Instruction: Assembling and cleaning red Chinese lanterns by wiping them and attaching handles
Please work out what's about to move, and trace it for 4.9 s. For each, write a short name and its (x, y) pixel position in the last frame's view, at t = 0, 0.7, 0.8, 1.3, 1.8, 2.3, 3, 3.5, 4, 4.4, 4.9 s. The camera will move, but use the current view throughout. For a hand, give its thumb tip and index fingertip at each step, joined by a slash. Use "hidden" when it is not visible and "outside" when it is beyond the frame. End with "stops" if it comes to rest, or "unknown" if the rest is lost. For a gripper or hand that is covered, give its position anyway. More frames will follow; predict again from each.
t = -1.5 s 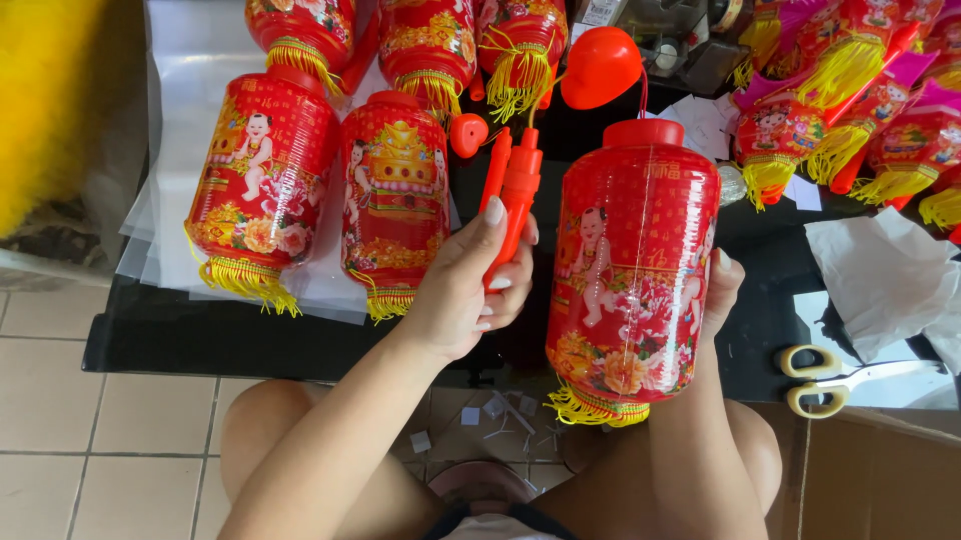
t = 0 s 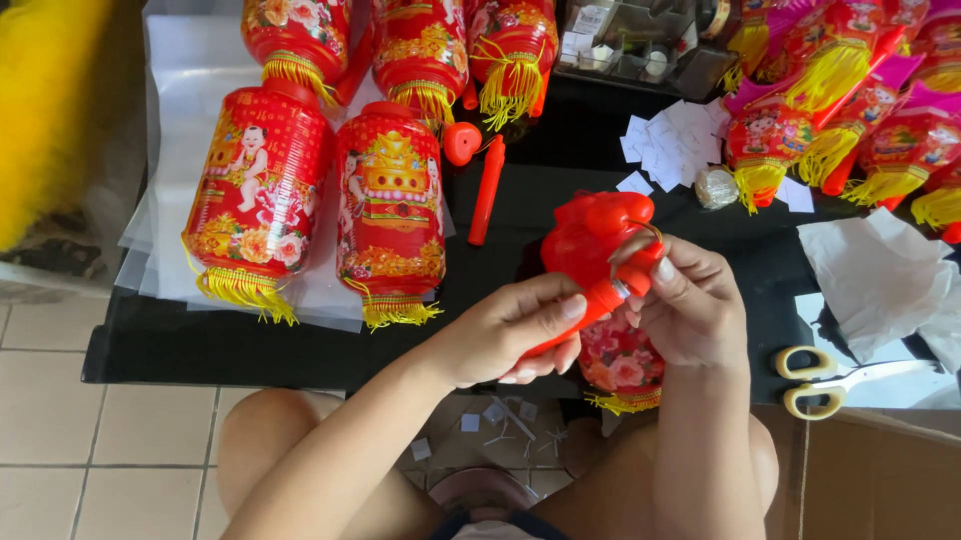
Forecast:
red lantern with yellow tassel: (613, 337) (608, 334) (607, 333) (627, 301) (667, 288) (685, 281) (639, 306) (633, 312) (633, 314) (626, 313) (639, 304)
red plastic handle tube: (568, 324) (563, 304) (565, 304) (540, 302) (542, 324) (557, 349) (579, 341) (578, 328) (573, 325) (575, 329) (579, 320)
red handle cap with wired heart ornament: (637, 273) (634, 274) (637, 270) (692, 254) (595, 266) (640, 254) (709, 244) (703, 245) (699, 247) (692, 253) (709, 258)
blue and white battery: (619, 288) (650, 260) (654, 256) (675, 237) (606, 247) (648, 239) (727, 234) (716, 233) (715, 238) (714, 243) (710, 269)
blue and white battery: hidden hidden hidden hidden hidden (616, 297) (676, 298) (669, 299) (665, 311) (660, 320) (634, 326)
left hand: (580, 306)/(590, 327) (577, 291)/(594, 308) (579, 292)/(592, 314) (564, 275)/(583, 300) (548, 285)/(586, 311) (577, 311)/(611, 351) (575, 337)/(618, 338) (574, 319)/(608, 310) (570, 313)/(601, 312) (575, 314)/(603, 315) (584, 318)/(605, 303)
right hand: (655, 261)/(625, 260) (607, 273)/(604, 258) (612, 266)/(605, 252) (729, 216)/(693, 219) (623, 228)/(599, 235) (673, 223)/(648, 230) (732, 219)/(730, 231) (717, 223)/(718, 230) (727, 220)/(714, 222) (727, 221)/(707, 222) (761, 246)/(715, 244)

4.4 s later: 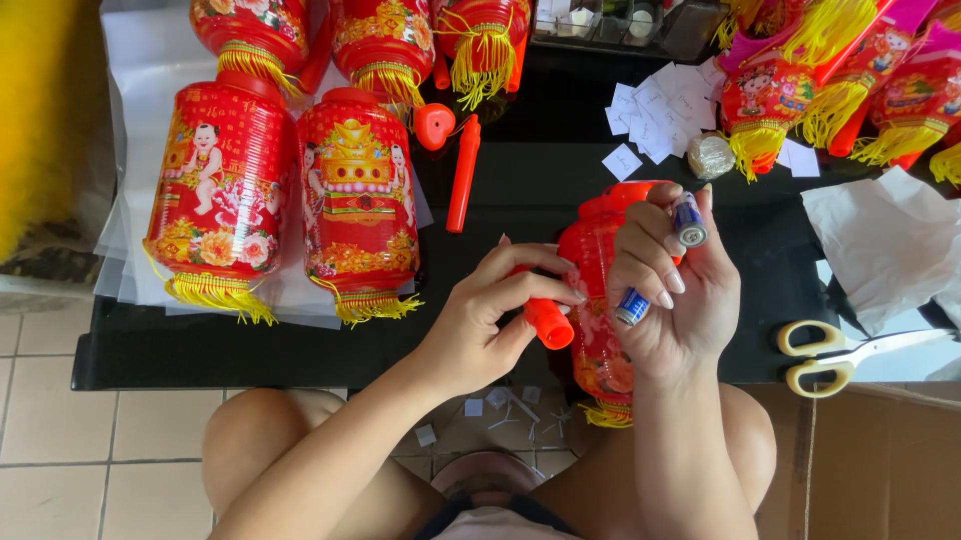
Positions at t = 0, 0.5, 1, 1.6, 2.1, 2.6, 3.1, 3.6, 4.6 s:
red lantern with yellow tassel: (598, 300) (604, 292) (612, 299) (595, 299) (588, 289) (591, 283) (641, 297) (713, 303) (587, 254)
red plastic handle tube: (545, 320) (551, 309) (542, 301) (530, 291) (525, 298) (508, 349) (515, 312) (511, 291) (527, 279)
red handle cap with wired heart ornament: (665, 233) (676, 240) (654, 287) (634, 247) (623, 261) (625, 286) (641, 288) (634, 291) (612, 242)
blue and white battery: (688, 220) (677, 252) (644, 270) (638, 225) (608, 249) (602, 287) (581, 308) (577, 288) (556, 253)
blue and white battery: (634, 306) (599, 316) hidden hidden hidden hidden hidden hidden hidden
left hand: (546, 304)/(572, 304) (557, 306)/(578, 290) (560, 316)/(578, 286) (563, 301)/(549, 298) (555, 305)/(544, 302) (549, 339)/(550, 342) (537, 301)/(537, 306) (534, 285)/(529, 285) (546, 291)/(525, 264)
right hand: (703, 195)/(678, 198) (733, 223)/(680, 224) (704, 265)/(667, 249) (677, 196)/(635, 205) (660, 227)/(616, 216) (661, 262)/(626, 246) (634, 300)/(604, 276) (611, 290)/(597, 259) (631, 222)/(587, 182)

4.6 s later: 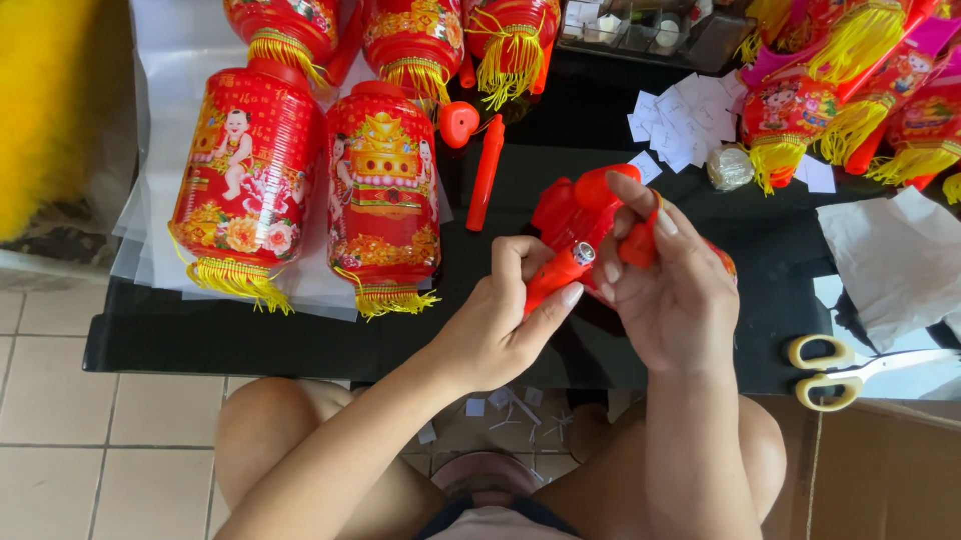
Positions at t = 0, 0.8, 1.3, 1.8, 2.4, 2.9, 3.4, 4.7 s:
red lantern with yellow tassel: (616, 255) (638, 293) stops
red plastic handle tube: (553, 278) (554, 289) (552, 294) (548, 294) (546, 297) (553, 300) (545, 294) (542, 296)
red handle cap with wired heart ornament: (640, 245) (622, 248) (624, 249) (623, 249) (615, 255) (617, 268) (610, 261) (603, 269)
blue and white battery: (583, 253) (593, 261) (600, 267) (599, 265) hidden hidden hidden hidden
left hand: (572, 291)/(550, 263) (576, 306)/(562, 274) (575, 313)/(563, 287) (575, 312)/(562, 287) (570, 315)/(558, 285) (567, 318)/(563, 306) (567, 312)/(549, 285) (568, 318)/(567, 285)
right hand: (661, 225)/(616, 184) (627, 260)/(622, 225) (639, 256)/(625, 223) (640, 253)/(627, 218) (628, 261)/(617, 229) (632, 278)/(615, 247) (608, 267)/(609, 259) (596, 270)/(594, 257)

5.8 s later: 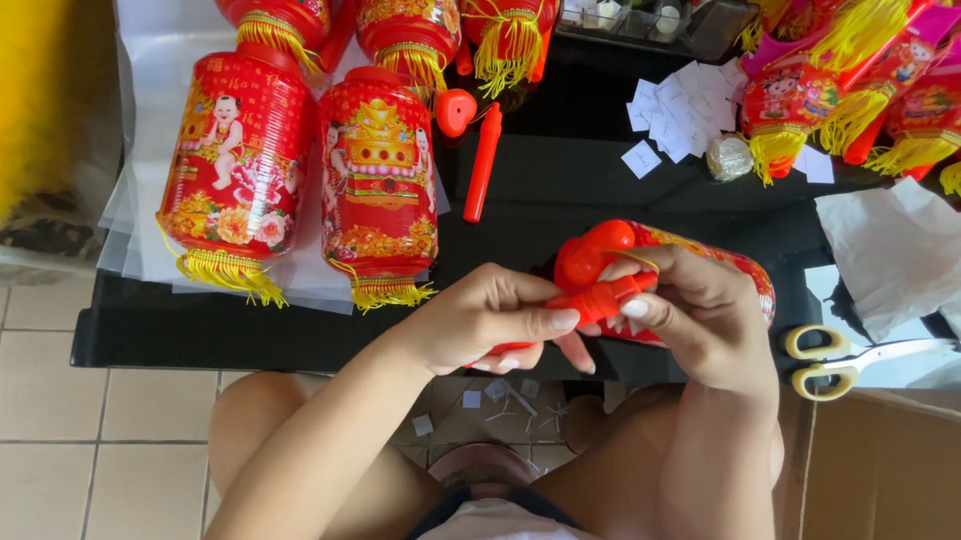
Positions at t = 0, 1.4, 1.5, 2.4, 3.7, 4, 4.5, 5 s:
red plastic handle tube: (553, 318) (551, 294) (555, 295) (546, 296) (565, 266) (568, 287) (569, 281) (570, 278)
red handle cap with wired heart ornament: (623, 289) (614, 266) (615, 266) (614, 266) (619, 236) (628, 253) (625, 243) (622, 241)
left hand: (568, 319)/(602, 319) (578, 309)/(581, 279) (573, 304)/(575, 274) (579, 314)/(586, 288) (567, 283)/(562, 233) (570, 294)/(586, 323) (573, 298)/(583, 292) (582, 284)/(587, 296)
right hand: (630, 304)/(615, 274) (603, 269)/(597, 254) (605, 267)/(595, 247) (615, 267)/(600, 255) (626, 233)/(605, 220) (640, 256)/(622, 237) (635, 243)/(615, 226) (631, 228)/(605, 228)

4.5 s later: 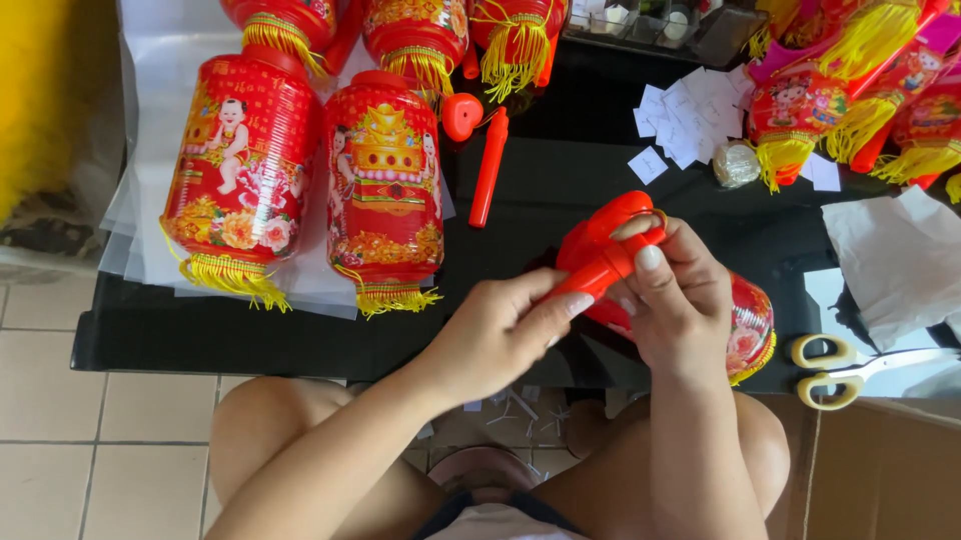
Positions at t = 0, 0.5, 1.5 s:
left hand: (578, 306)/(588, 299) (587, 292)/(592, 303) (584, 274)/(572, 326)
right hand: (641, 251)/(620, 233) (637, 236)/(611, 235) (612, 256)/(575, 252)

